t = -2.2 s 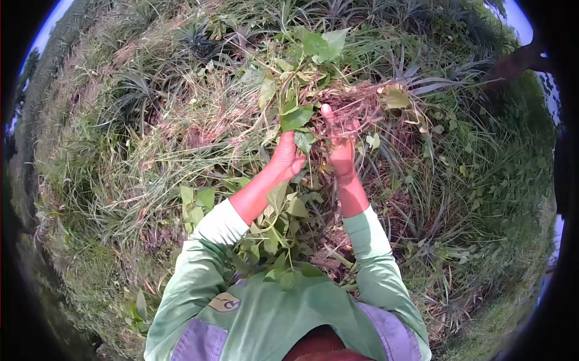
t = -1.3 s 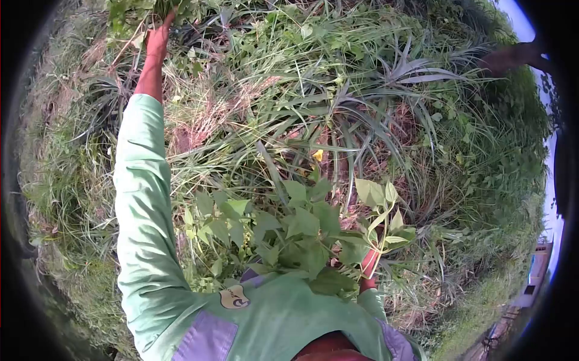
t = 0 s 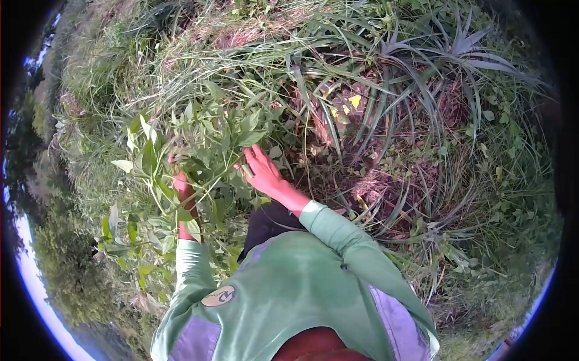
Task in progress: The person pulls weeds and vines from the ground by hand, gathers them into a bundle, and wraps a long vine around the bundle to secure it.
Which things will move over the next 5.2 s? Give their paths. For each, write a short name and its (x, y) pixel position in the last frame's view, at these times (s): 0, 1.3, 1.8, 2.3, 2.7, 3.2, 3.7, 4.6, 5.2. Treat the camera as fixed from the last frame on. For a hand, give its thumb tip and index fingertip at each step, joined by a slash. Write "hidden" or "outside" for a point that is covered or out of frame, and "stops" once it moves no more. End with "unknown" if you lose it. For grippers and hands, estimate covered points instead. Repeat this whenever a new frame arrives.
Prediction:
tall broad-leaved weed: (213, 149) (235, 156) (245, 160) (250, 158) (253, 157) (255, 162) (258, 171) (298, 214) (308, 191)
left hand: (182, 159)/(178, 150) (259, 170)/(250, 167) (262, 167)/(261, 171) (261, 161)/(264, 168) (263, 163)/(266, 171) (265, 167)/(268, 175) (268, 179)/(270, 188) (273, 236)/(269, 235) (263, 228)/(259, 221)
right hand: (242, 167)/(247, 148) (256, 190)/(255, 182) (270, 136)/(271, 143) (268, 126)/(267, 130) (276, 124)/(274, 127) (278, 130)/(275, 132) (279, 140)/(274, 141) (358, 187)/(356, 189) (421, 158)/(415, 158)

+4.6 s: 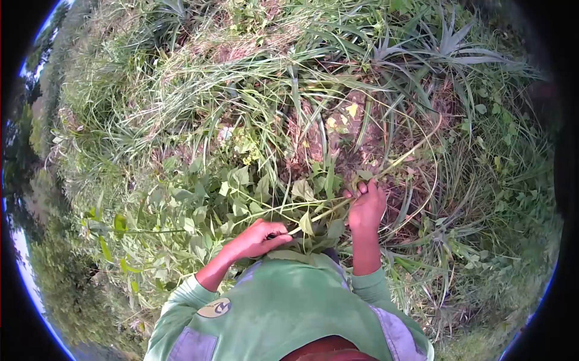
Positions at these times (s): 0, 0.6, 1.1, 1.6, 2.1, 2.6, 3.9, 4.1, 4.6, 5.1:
tall broad-leaved weed: (312, 215) (326, 182) (223, 0) outside outside (259, 19) stops
long yellow-green vine stem: (432, 176) (432, 176) (432, 176) (432, 176) (392, 195) (320, 223) (335, 176) (337, 201) (334, 184) (305, 163)
left hand: (290, 236)/(285, 236) (288, 215)/(282, 211) outside/(166, 1) outside outside (249, 18)/(249, 7) (296, 163)/(304, 153) (288, 178)/(293, 176) (277, 187)/(274, 189) (247, 179)/(242, 184)
right hand: (372, 178)/(370, 180) (436, 123)/(431, 124) outside unknown

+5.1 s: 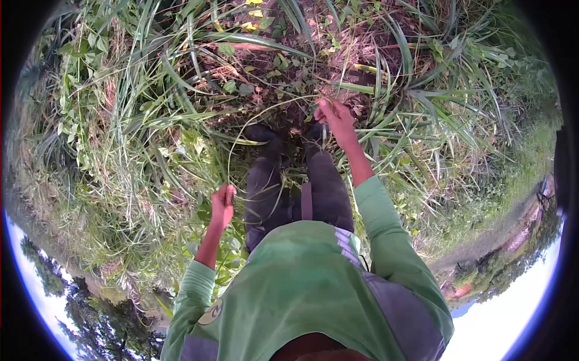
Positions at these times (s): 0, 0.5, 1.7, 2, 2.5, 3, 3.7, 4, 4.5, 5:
long yellow-green vine stem: (258, 116) (255, 147) (265, 168) (266, 168) (277, 161) (284, 152) (278, 147) (286, 146) (290, 151) (282, 150)
left hand: (231, 187)/(234, 194) (238, 209)/(239, 215) (241, 204)/(243, 207) (246, 201)/(249, 206) (262, 198)/(264, 203) (259, 193)/(260, 200) (248, 185)/(250, 190) (259, 192)/(261, 197) (256, 194)/(258, 200) (247, 195)/(250, 201)
right hand: (323, 102)/(318, 104) (294, 114)/(290, 123) (283, 136)/(287, 134) (283, 137)/(286, 137) (296, 141)/(295, 143) (310, 131)/(312, 133) (307, 129)/(309, 132) (314, 134)/(316, 137) (322, 151)/(322, 151) (322, 152)/(321, 150)

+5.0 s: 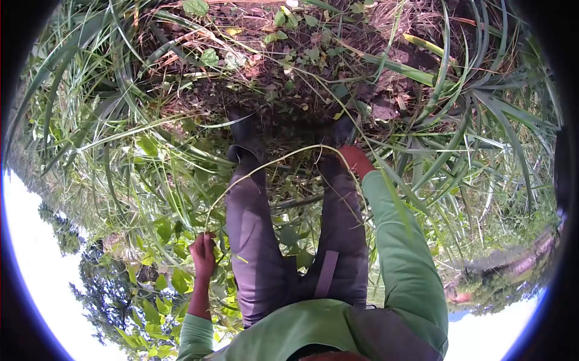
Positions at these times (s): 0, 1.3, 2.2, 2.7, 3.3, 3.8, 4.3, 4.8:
long yellow-green vine stem: (271, 162) (275, 175) (273, 136) (266, 94) (272, 92) hidden hidden hidden
bunch of thin brown vines: hidden hidden hidden hidden (331, 143) (363, 175) (433, 354) hidden
left hand: (206, 235)/(213, 239) (221, 237)/(223, 235) (215, 222)/(215, 226) (199, 203)/(201, 209) (193, 196)/(197, 198) (179, 203)/(183, 203) (164, 188)/(171, 181) (130, 175)/(138, 180)
right hand: (342, 159)/(340, 155) (343, 156)/(342, 155) (331, 141)/(332, 140) (325, 133)/(327, 133) (325, 158)/(326, 160) (365, 214)/(366, 218) outside unknown

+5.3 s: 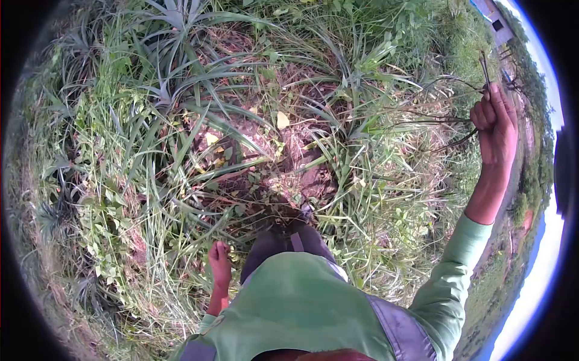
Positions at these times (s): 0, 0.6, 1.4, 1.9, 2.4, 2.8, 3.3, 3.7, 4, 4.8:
long yellow-green vine stem: hidden (213, 231) (219, 271) hidden (298, 113) (275, 111) (303, 177) (323, 214) (308, 156) (285, 109)
bunch of thin brown vines: (448, 117) (362, 82) (366, 64) (355, 63) (287, 106) (257, 115) (259, 157) (258, 133) (276, 158) (272, 140)
left hand: (219, 242)/(226, 251) (214, 245)/(223, 251) (229, 297)/(244, 292) unknown
right hand: (494, 88)/(488, 93) (382, 93)/(383, 109) (381, 73)/(383, 84) (368, 66)/(366, 82) (284, 80)/(285, 104) (264, 116)/(260, 125) (299, 210)/(293, 217) (259, 143)/(266, 160) (273, 50)/(295, 75) (340, 67)/(331, 76)

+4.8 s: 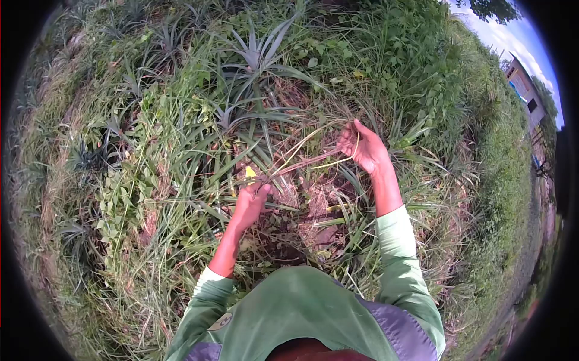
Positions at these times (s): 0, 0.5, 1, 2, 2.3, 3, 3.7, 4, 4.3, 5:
bunch of thin brown vines: (303, 158) (276, 177) (274, 160) (249, 181) (238, 173) (198, 190) (177, 202) (150, 203) (56, 223) hidden
left hand: (268, 186)/(271, 194) (272, 191)/(270, 190) (258, 186)/(257, 192) (244, 183)/(245, 177) (236, 197)/(245, 189) (228, 214)/(225, 200) (192, 208)/(194, 200) (163, 208)/(164, 207) (31, 205)/(30, 201) (117, 206)/(105, 199)
right hand: (357, 120)/(351, 125) (285, 192)/(281, 170) (300, 161)/(300, 165) (248, 209)/(257, 179) (233, 199)/(245, 172) (195, 201)/(198, 179) (186, 208)/(194, 187) (170, 210)/(171, 188) (251, 194)/(249, 184) (305, 245)/(308, 246)

